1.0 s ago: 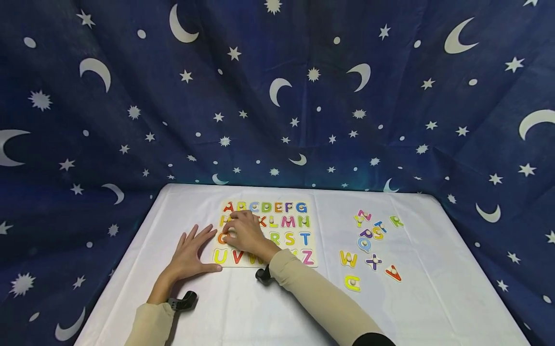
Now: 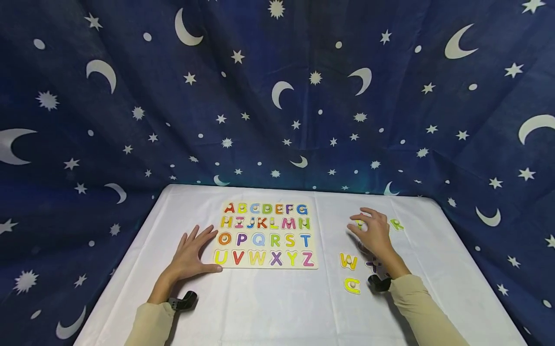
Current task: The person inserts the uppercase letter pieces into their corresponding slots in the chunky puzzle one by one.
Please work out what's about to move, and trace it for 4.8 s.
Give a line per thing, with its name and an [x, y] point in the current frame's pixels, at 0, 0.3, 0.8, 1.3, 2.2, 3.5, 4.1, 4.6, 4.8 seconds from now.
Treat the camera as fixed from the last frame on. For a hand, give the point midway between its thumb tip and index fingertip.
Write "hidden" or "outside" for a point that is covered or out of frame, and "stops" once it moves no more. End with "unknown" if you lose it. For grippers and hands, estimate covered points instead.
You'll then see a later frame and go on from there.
purple letter P piece: [366, 236] [366, 236] [366, 236] [366, 233] [318, 217] [241, 237] stops
right hand: [352, 223] [371, 231] [372, 238] [372, 233] [321, 217] [243, 236] stops

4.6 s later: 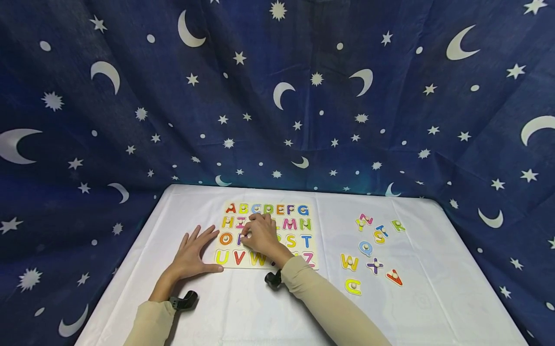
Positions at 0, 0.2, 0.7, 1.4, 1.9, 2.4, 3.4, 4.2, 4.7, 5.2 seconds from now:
light blue letter Q piece: [366, 248] [366, 248] [366, 248] [366, 247] [366, 247] [366, 246] [334, 225] [268, 227] [260, 237] [259, 238]
right hand: [243, 239] [243, 239] [264, 225] [343, 231] [367, 246] [370, 248] [337, 226] [271, 227] [261, 238] [260, 239]

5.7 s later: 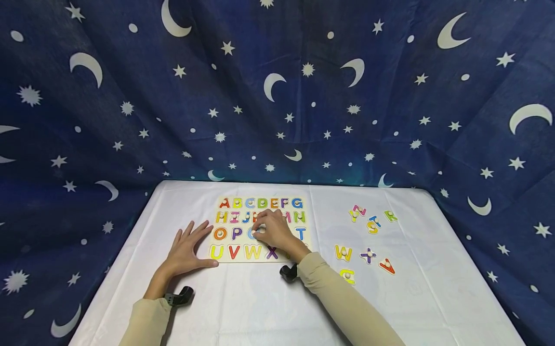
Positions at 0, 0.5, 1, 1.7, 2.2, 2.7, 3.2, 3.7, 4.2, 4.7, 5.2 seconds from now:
green letter R piece: [390, 215] [390, 215] [390, 215] [390, 215] [390, 214] [390, 214] [379, 208] [329, 203] [280, 226] [270, 233] [270, 233]
right hand: [254, 234] [257, 232] [297, 220] [383, 203] [394, 214] [395, 215] [383, 208] [331, 203] [282, 224] [271, 233] [272, 233]

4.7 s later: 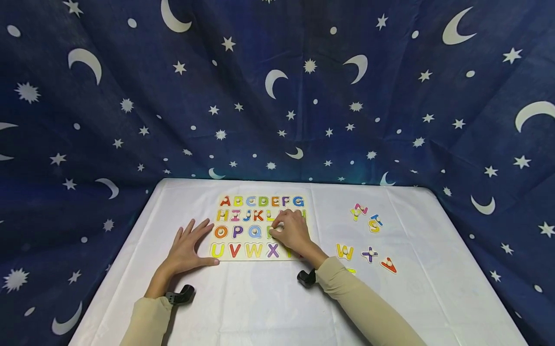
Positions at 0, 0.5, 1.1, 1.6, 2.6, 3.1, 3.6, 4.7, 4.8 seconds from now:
yellow letter S piece: [375, 226] [375, 226] [375, 226] [374, 226] [374, 226] [372, 226] [328, 215] [286, 232] [286, 232]
right hand: [272, 232] [273, 232] [283, 226] [347, 213] [379, 227] [377, 225] [333, 216] [288, 232] [288, 233]

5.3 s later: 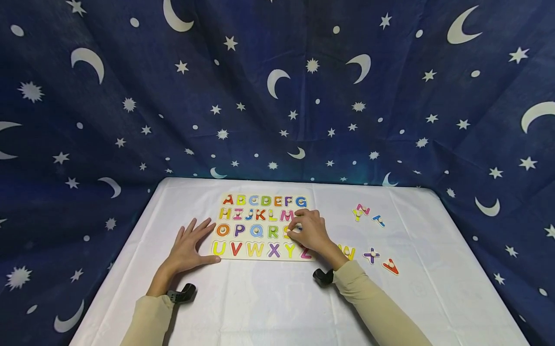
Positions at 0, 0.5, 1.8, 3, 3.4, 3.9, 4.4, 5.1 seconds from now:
blue letter T piece: [379, 220] [379, 220] [379, 220] [379, 218] [377, 220] [356, 214] [325, 219] [305, 230]
right hand: [290, 234] [291, 233] [374, 217] [384, 221] [382, 222] [360, 216] [329, 222] [308, 232]

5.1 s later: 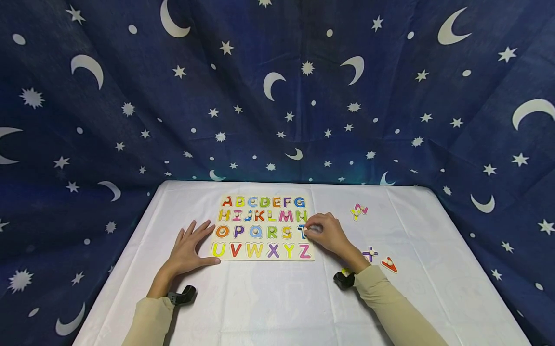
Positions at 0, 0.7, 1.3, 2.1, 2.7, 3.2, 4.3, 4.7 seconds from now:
yellow letter U piece: [348, 275] [348, 275] [348, 275] [348, 275] [348, 275] [348, 274] [316, 248] [284, 237]
right hand: [306, 232] [304, 234] [303, 234] [317, 234] [346, 259] [351, 277] [318, 250] [284, 241]

